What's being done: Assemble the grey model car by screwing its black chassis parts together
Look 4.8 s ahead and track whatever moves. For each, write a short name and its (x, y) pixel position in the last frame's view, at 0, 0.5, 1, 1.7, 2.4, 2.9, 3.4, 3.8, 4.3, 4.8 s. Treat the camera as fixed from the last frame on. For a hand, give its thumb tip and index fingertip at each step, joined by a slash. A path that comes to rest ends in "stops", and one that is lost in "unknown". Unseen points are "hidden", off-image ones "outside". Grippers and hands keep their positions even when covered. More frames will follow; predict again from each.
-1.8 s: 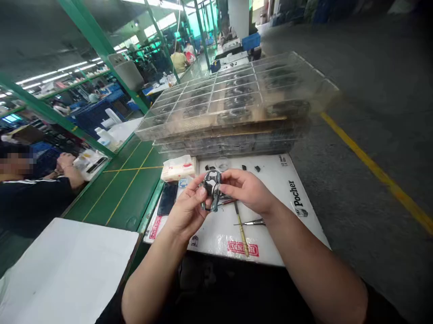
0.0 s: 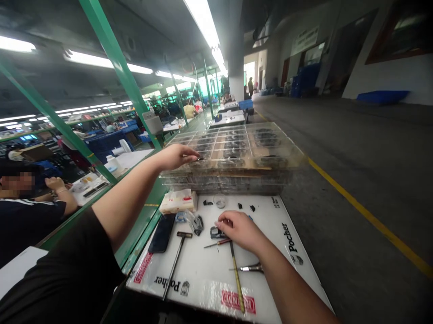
grey model car body: (218, 232) (218, 232) (223, 227) (200, 203) (201, 204) (202, 206) (200, 208) (199, 207) (202, 209) (202, 212)
flat file with dark red handle: (219, 243) (219, 243) (229, 240) (218, 213) (215, 211) (215, 211) (214, 212) stops
left hand: (200, 158)/(199, 157) (216, 222)/(220, 219) (225, 239)/(229, 227) (196, 201)/(204, 201) (197, 203)/(206, 201) (198, 203)/(204, 204) (197, 204)/(202, 207) (196, 204)/(206, 203) (198, 210)/(207, 205) (198, 208)/(211, 210)
right hand: (218, 222)/(218, 225) (230, 243)/(225, 246) (239, 243)/(235, 244) (220, 218)/(219, 217) (220, 218)/(214, 213) (221, 216)/(215, 211) (220, 217)/(214, 213) stops

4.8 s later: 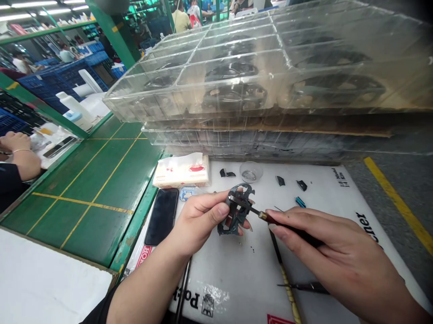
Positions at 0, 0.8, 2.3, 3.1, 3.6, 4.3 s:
left hand: (230, 205)/(247, 201) (233, 207)/(247, 202) (235, 211)/(248, 195) (237, 212)/(250, 199) (236, 212)/(245, 194) (234, 209)/(248, 202)

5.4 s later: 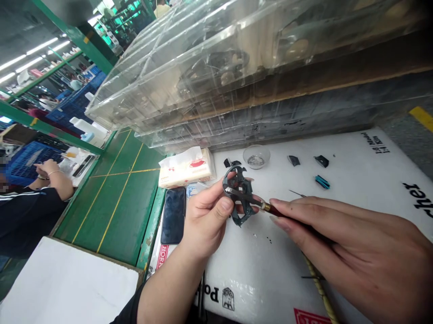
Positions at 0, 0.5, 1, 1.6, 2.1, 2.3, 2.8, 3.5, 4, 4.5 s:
grey model car body: (239, 193) (242, 200) (241, 199) (240, 196) (242, 203) (242, 207) (243, 201) stops
left hand: (233, 199)/(236, 174) (235, 199)/(244, 179) (233, 197)/(244, 180) (232, 201)/(248, 194) (231, 200)/(253, 199) (232, 202)/(253, 201) (236, 201)/(253, 202) (237, 200)/(251, 197) stops
right hand: (287, 216)/(263, 209) (296, 215)/(271, 210) (293, 214)/(271, 210) (289, 213)/(268, 209) (294, 214)/(270, 208) (300, 216)/(272, 210) (294, 215)/(274, 215) (290, 214)/(269, 209) (283, 211)/(265, 209) (282, 213)/(265, 208)

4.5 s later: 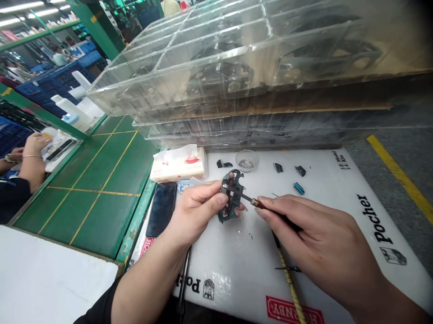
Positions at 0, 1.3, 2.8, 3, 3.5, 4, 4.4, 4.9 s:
grey model car body: (231, 195) (221, 186) (226, 193) stops
left hand: (229, 196)/(241, 192) (231, 205)/(219, 172) (237, 213)/(224, 179) (239, 212)/(228, 180) (238, 212)/(228, 180) (240, 220)/(228, 181) (241, 218)/(229, 181) (239, 215)/(228, 180)
right hand: (265, 209)/(252, 204) (262, 209)/(246, 197) (265, 212)/(244, 204) stops

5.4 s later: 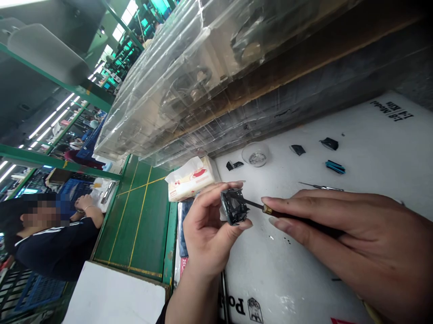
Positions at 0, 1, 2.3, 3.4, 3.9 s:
grey model car body: (234, 205) (235, 203) (234, 203) (252, 216) (264, 229)
flat file with dark red handle: (272, 212) (273, 211) (272, 210) (292, 250) (292, 250)
left hand: (256, 226)/(229, 189) (252, 222)/(227, 188) (253, 221)/(228, 186) (255, 217)/(254, 184) (269, 245)/(260, 202)
right hand: (280, 210)/(255, 201) (286, 208)/(254, 204) (283, 206)/(255, 204) (270, 203)/(269, 212) (260, 214)/(286, 226)

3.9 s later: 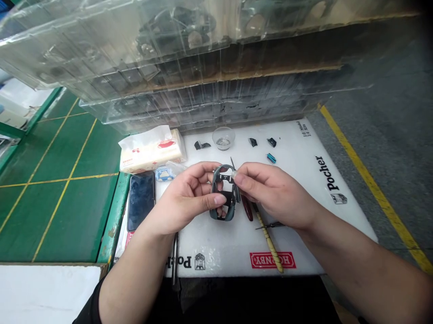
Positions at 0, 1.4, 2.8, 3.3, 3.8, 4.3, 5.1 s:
grey model car body: (224, 192) (221, 193) (227, 193) (223, 180) (221, 184) (219, 184) (232, 188)
left hand: (227, 201)/(224, 171) (222, 190)/(220, 171) (233, 203)/(224, 178) (229, 189)/(219, 176) (226, 196)/(212, 180) (227, 196)/(209, 183) (226, 183)/(218, 176)
right hand: (225, 177)/(238, 191) (223, 191)/(223, 201) (226, 179)/(231, 183) (235, 181)/(233, 177) (237, 192)/(232, 194) (235, 196)/(233, 198) (238, 162)/(241, 170)

